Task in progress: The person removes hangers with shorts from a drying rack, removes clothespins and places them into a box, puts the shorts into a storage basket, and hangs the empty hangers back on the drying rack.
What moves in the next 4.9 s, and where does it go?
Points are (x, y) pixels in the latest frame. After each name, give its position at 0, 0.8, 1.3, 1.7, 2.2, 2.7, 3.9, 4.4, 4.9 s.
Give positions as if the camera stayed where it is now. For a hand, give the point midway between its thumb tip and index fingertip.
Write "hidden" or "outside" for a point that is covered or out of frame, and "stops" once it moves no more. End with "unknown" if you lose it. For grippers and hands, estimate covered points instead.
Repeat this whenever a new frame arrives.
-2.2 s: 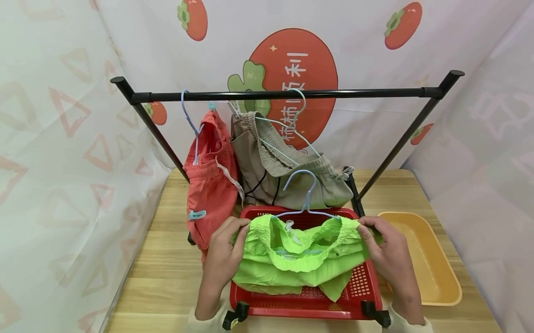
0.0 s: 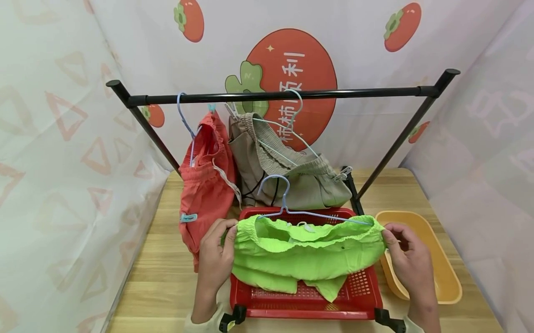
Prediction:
neon green shorts: (304, 256) (303, 255) (301, 256) (289, 260) (290, 262) stops
lavender blue wire hanger: (288, 224) (286, 221) (287, 223) (292, 229) (298, 234) (304, 237) (344, 239) (365, 244) (394, 249)
left hand: (238, 227) (235, 226) (237, 227) (243, 228) (249, 230) (254, 231) (263, 239) stops
right hand: (385, 233) (388, 235) (377, 239) (376, 231) (373, 238) (370, 240) (419, 242) (448, 250) (485, 255)

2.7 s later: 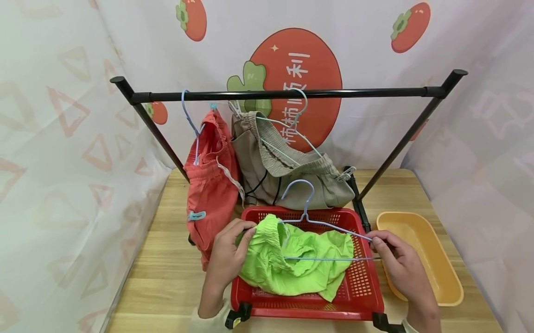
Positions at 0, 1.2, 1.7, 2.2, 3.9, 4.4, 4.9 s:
neon green shorts: (293, 262) (294, 263) (294, 263) (295, 263) (299, 264) (302, 268) (302, 268)
lavender blue wire hanger: (305, 237) (346, 239) (366, 245) (395, 249) hidden (402, 157) (382, 144)
left hand: (257, 230) (265, 237) (265, 238) (267, 240) (296, 237) (286, 208) (293, 185)
right hand: (373, 241) (421, 243) (450, 252) (488, 258) unknown

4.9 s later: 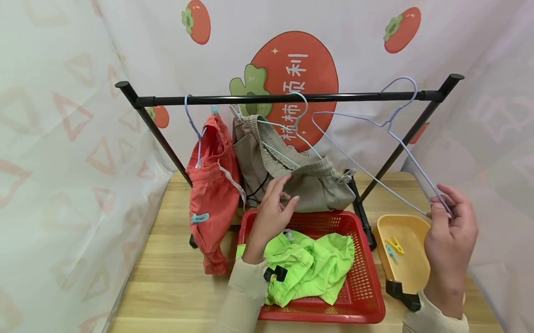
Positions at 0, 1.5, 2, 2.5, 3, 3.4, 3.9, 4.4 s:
lavender blue wire hanger: (382, 146) (360, 153) (359, 153) (358, 154) (353, 152) stops
khaki shorts: (284, 174) (276, 175) (277, 175) (275, 175) (274, 173) (273, 173) (273, 171) (278, 178)
gray clothespin: (349, 175) (349, 175) (346, 185) (342, 187) (339, 182) (341, 183) (342, 183) (355, 192)
gray clothespin: (236, 112) (236, 112) (246, 111) (248, 111) (237, 112) (237, 111) (236, 110) (227, 116)
left hand: (294, 187) (322, 169) (325, 167) (323, 171) (317, 171) (318, 171) (319, 168) (326, 179)
right hand: (443, 194) (414, 193) (412, 193) (412, 193) (418, 196) (399, 204) (366, 207) (358, 206)

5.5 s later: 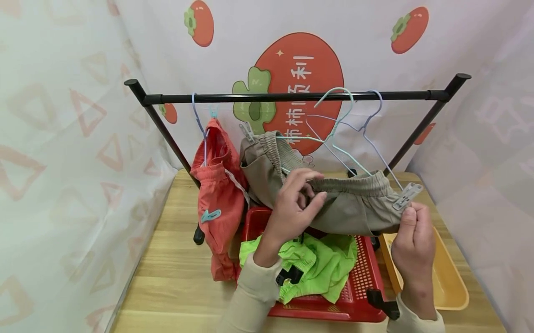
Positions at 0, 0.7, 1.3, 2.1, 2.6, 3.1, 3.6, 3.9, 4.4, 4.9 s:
khaki shorts: (324, 197) (336, 203) (347, 219) (337, 241) (326, 238) (326, 243) stops
mint green wire hanger: (324, 158) (357, 160) (353, 179) (336, 211) (327, 211) (326, 218) (328, 223) (331, 225) stops
gray clothespin: (407, 197) (443, 206) (456, 210) (437, 219) (406, 218) (399, 226) (397, 234) (397, 238) (402, 244) (406, 242)
gray clothespin: (248, 132) (262, 129) (250, 163) (242, 212) (245, 210) (243, 213) stops
left hand: (326, 188) (251, 169) (247, 170) (240, 224) (244, 221) (241, 221) (243, 224) stops
right hand: (409, 210) (442, 216) (458, 221) (440, 233) (411, 230) (405, 225) (404, 233) (405, 240) (414, 248) (419, 243)

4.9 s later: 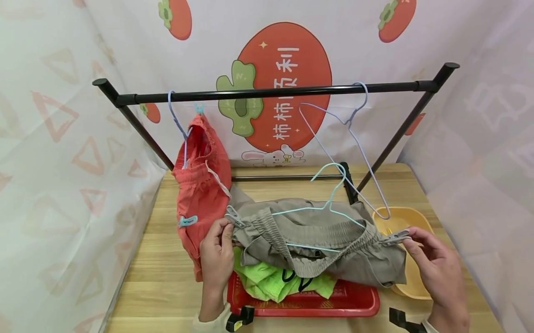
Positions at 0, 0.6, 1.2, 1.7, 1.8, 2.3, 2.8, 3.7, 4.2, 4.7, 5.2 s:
gray clothespin: (395, 238) (405, 234) (417, 234) (420, 236) (419, 237) (402, 252) stops
gray clothespin: (234, 216) (236, 218) (236, 219) (235, 221) stops
right hand: (408, 239) (416, 234) (428, 235) (429, 236) (427, 237) (415, 238) (400, 235) (303, 234) (254, 219) (238, 220) (234, 223)

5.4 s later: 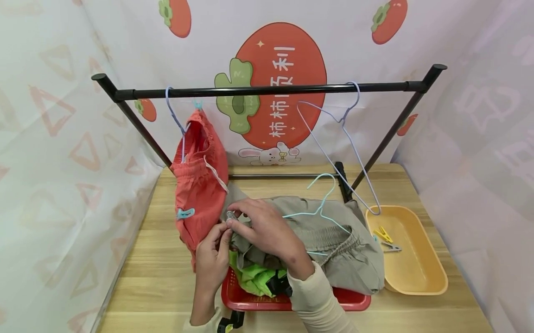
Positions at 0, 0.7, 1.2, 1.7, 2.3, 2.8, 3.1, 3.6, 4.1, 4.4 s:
mint green wire hanger: (317, 228) (316, 227) (316, 227) (317, 228) (318, 226) (326, 226) (327, 194) (316, 228) stops
gray clothespin: (231, 217) (234, 218) (237, 220) (239, 222) (246, 213) (263, 207) (290, 210) (339, 221) (382, 225) (400, 224)
right hand: (227, 218) (230, 219) (233, 222) (236, 224) (242, 215) (264, 209) (292, 212) (341, 221) (385, 223) (403, 222)

